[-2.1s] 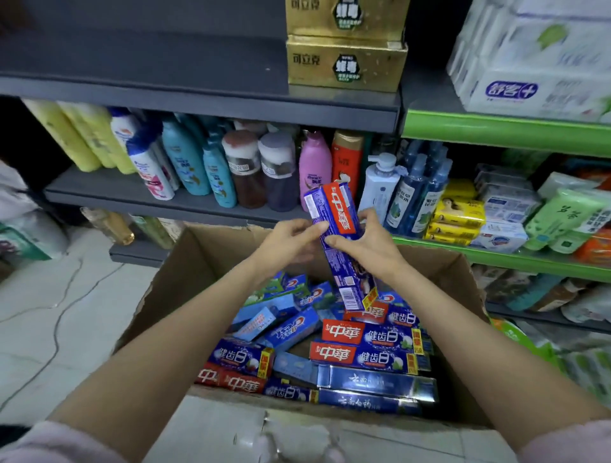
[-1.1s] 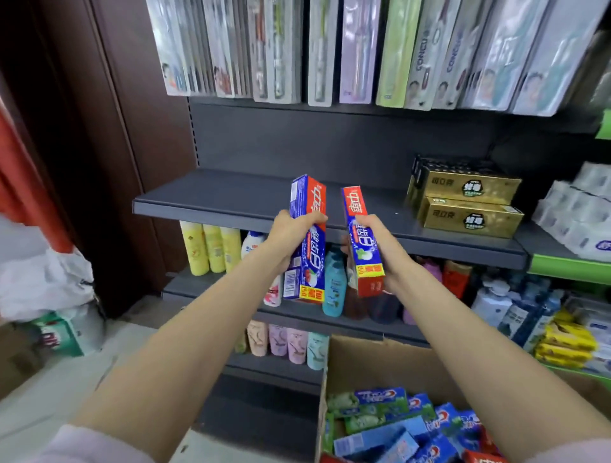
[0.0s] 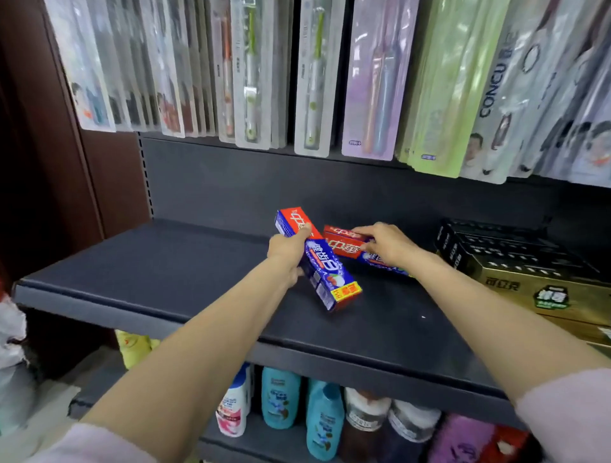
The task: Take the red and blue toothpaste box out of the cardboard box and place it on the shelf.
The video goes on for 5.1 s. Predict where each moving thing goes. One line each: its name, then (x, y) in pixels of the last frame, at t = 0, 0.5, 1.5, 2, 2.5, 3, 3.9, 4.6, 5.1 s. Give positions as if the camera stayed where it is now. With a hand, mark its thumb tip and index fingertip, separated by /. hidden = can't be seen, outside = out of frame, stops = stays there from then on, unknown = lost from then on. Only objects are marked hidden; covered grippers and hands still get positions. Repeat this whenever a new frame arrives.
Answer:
red and blue toothpaste box: (318, 258) (332, 248) (374, 237) (385, 232) stops
red and blue toothpaste box: (368, 250) (382, 248) (381, 254) stops
left hand: (311, 227)/(302, 237) (321, 222)/(311, 234) (347, 230)/(335, 217) (350, 234)/(348, 218) (370, 276)/(374, 278) outside outside outside (507, 459)/(472, 416)
right hand: (362, 244)/(351, 228) (381, 253)/(371, 231) (393, 237)/(390, 216) (390, 248)/(391, 218) (403, 282)/(396, 262) outside outside outside outside/(528, 447)

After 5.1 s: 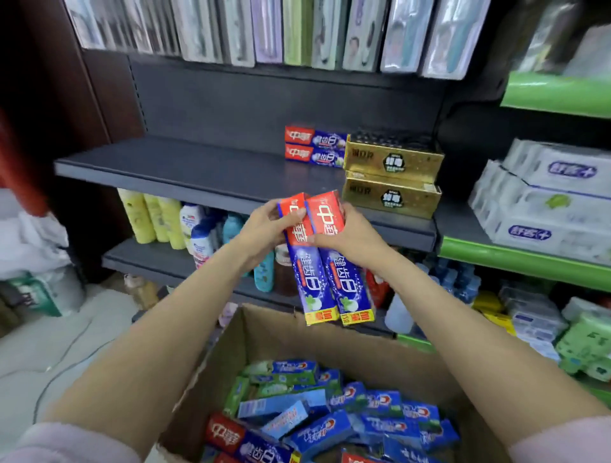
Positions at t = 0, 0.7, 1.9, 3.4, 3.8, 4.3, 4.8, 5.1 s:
red and blue toothpaste box: (307, 260) (252, 145) (298, 129) (313, 138) stops
red and blue toothpaste box: (341, 256) (279, 135) (311, 157) stops
light blue toothpaste box: (284, 421) (284, 421) (284, 421) (284, 421) (284, 421) (299, 389) (314, 389) (321, 389)
light blue toothpaste box: (283, 404) (283, 404) (283, 404) (283, 404) (283, 404) (285, 410) (289, 417) (290, 421)
left hand: (303, 212)/(299, 203) (240, 125)/(236, 138) (279, 125)/(273, 131) (290, 326)/(291, 333) (275, 390)/(282, 384) (273, 394)/(285, 381) (282, 435)/(295, 393) (274, 425)/(294, 402)
right hand: (302, 240)/(322, 214) (275, 136)/(269, 109) (313, 135)/(310, 112) (316, 349)/(309, 353) (301, 422)/(294, 386) (309, 377)/(322, 377) (325, 357)/(337, 366) (343, 351)/(352, 351)

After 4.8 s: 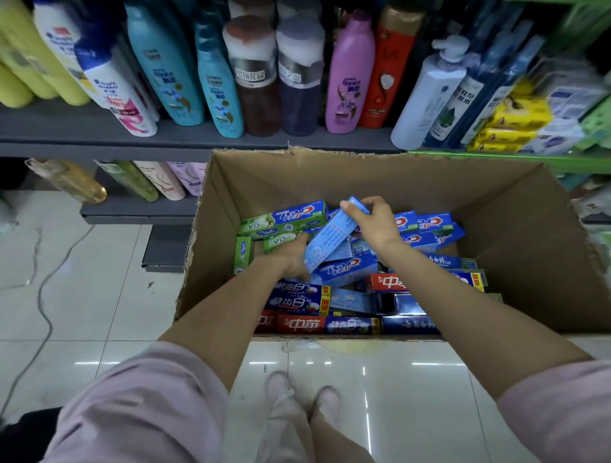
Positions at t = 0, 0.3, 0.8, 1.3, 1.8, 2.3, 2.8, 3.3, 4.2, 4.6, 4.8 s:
light blue toothpaste box: (334, 234) (344, 232) (341, 238) (332, 204) (148, 31) outside outside outside outside stops
light blue toothpaste box: (305, 266) (309, 269) (304, 240) (297, 185) outside outside outside outside outside outside outside
left hand: (308, 282)/(308, 243) (297, 276)/(310, 250) (304, 257)/(297, 244) (306, 191)/(297, 178) outside/(119, 1) outside outside outside outside outside outside
right hand: (341, 199)/(354, 205) (364, 186)/(371, 184) (330, 219)/(347, 199) (318, 157)/(319, 138) outside outside outside outside outside outside outside

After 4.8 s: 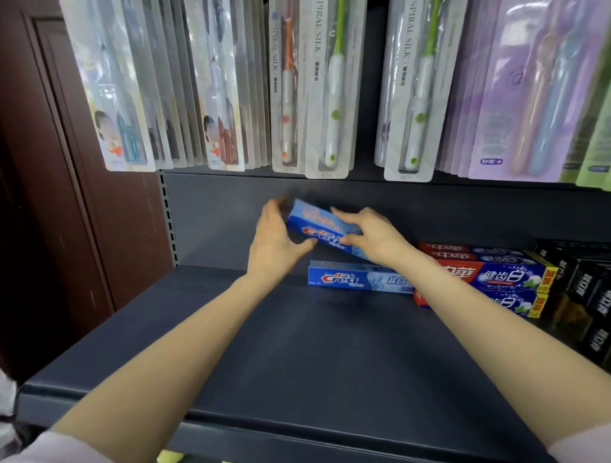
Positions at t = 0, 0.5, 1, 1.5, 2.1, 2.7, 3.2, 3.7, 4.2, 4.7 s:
light blue toothpaste box: (336, 231) (359, 258) (366, 257) stops
left hand: (316, 240)/(289, 203) (315, 258)/(323, 241) (320, 265)/(324, 244) outside outside outside outside outside outside outside
right hand: (341, 236)/(332, 204) (358, 259)/(354, 241) (363, 261)/(362, 241) outside/(481, 458) outside outside outside outside outside outside

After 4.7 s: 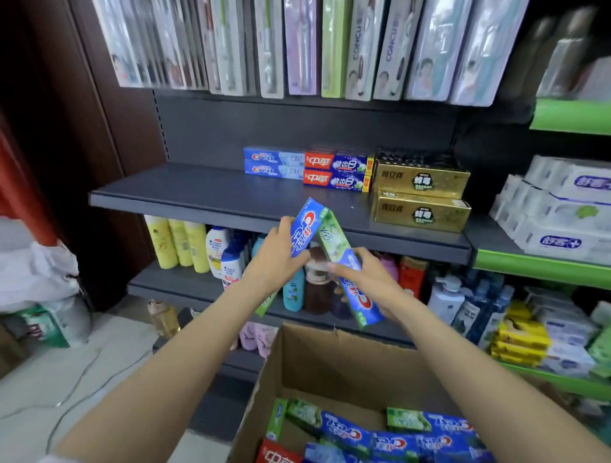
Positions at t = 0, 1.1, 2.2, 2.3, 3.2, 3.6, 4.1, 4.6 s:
blue and green toothpaste box: (289, 256) (201, 150) (234, 155) (237, 151) (263, 145) (273, 157) (268, 155) (268, 155)
blue and green toothpaste box: (348, 267) (257, 166) (267, 170) stops
left hand: (306, 251)/(295, 228) (214, 154)/(210, 140) (239, 160)/(245, 143) (241, 159)/(246, 138) (239, 148)/(242, 139) (246, 151)/(252, 145) (228, 157)/(235, 154) (263, 235)/(260, 239)
right hand: (326, 264)/(339, 260) (248, 155)/(257, 149) (245, 157)/(258, 140) (249, 151)/(256, 141) (257, 145)/(244, 141) (270, 155)/(267, 145) (258, 162)/(258, 157) (283, 243)/(280, 245)

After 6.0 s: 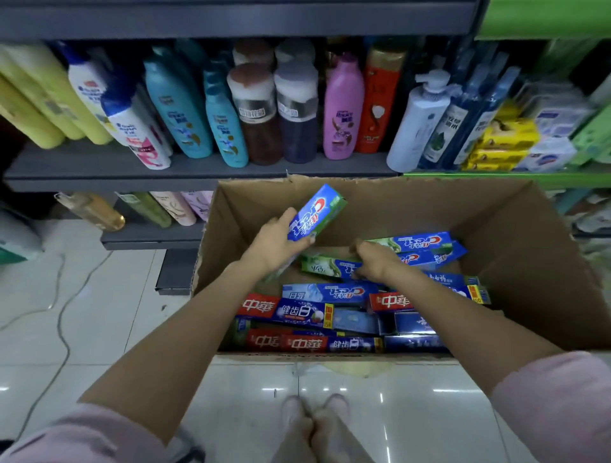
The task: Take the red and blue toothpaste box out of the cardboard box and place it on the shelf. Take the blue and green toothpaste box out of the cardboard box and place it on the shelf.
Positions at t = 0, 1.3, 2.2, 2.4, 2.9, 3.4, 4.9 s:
blue and green toothpaste box: (301, 229) outside outside outside outside outside hidden
blue and green toothpaste box: (346, 268) outside outside outside outside stops
left hand: (315, 239)/(295, 227) outside outside outside outside outside (339, 210)/(341, 210)
right hand: (349, 273)/(352, 248) outside outside outside outside outside (385, 245)/(393, 231)

